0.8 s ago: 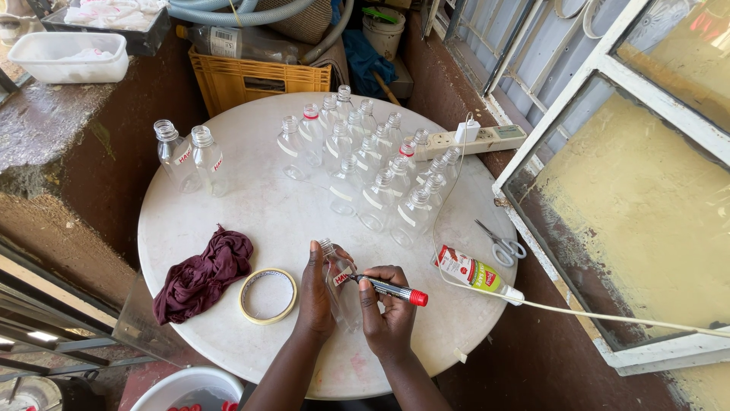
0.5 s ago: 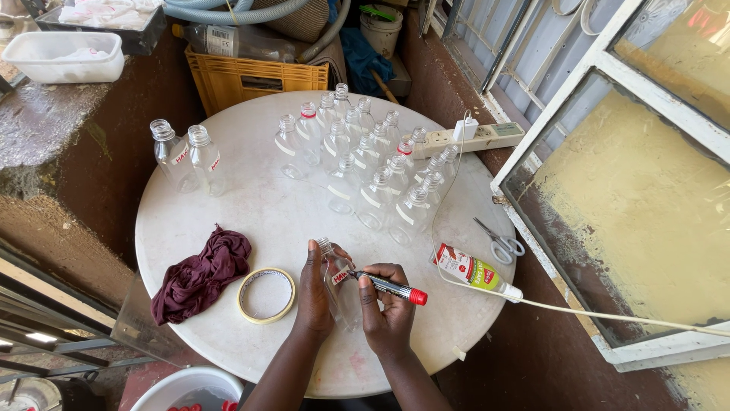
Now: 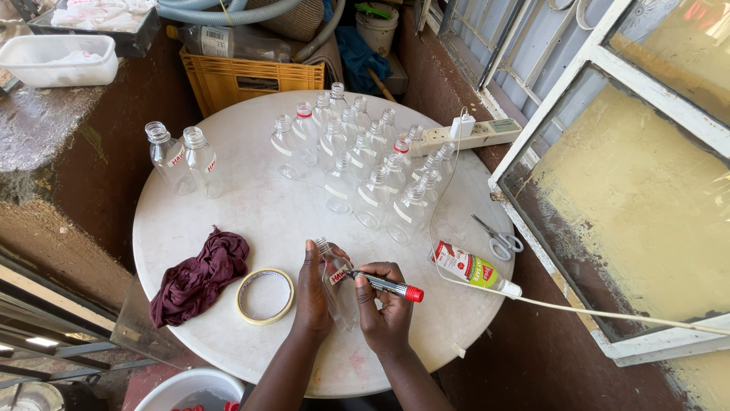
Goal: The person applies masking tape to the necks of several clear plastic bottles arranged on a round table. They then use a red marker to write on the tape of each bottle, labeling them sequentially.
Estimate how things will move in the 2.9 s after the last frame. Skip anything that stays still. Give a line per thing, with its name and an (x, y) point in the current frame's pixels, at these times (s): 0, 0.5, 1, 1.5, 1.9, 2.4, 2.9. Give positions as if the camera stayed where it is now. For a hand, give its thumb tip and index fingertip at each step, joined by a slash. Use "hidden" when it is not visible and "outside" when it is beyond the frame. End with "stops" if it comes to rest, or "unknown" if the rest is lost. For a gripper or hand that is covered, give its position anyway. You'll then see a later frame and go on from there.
clear plastic bottle with red-lettered tape: (338, 285) (339, 285) (339, 285) (339, 284) (343, 280) (239, 205) (157, 188)
red-capped marker: (387, 285) (389, 284) (388, 283) (394, 283) (407, 281) (403, 280) (400, 277)
left hand: (307, 243)/(341, 256) (307, 243)/(340, 257) (306, 243)/(341, 258) (307, 243)/(340, 257) (305, 240)/(337, 251) (204, 176)/(227, 177) (157, 163)/(152, 158)
right hand: (360, 279)/(361, 271) (362, 277)/(363, 271) (362, 277)/(363, 271) (368, 276)/(369, 270) (385, 271)/(390, 259) (380, 270)/(383, 260) (377, 267)/(379, 258)

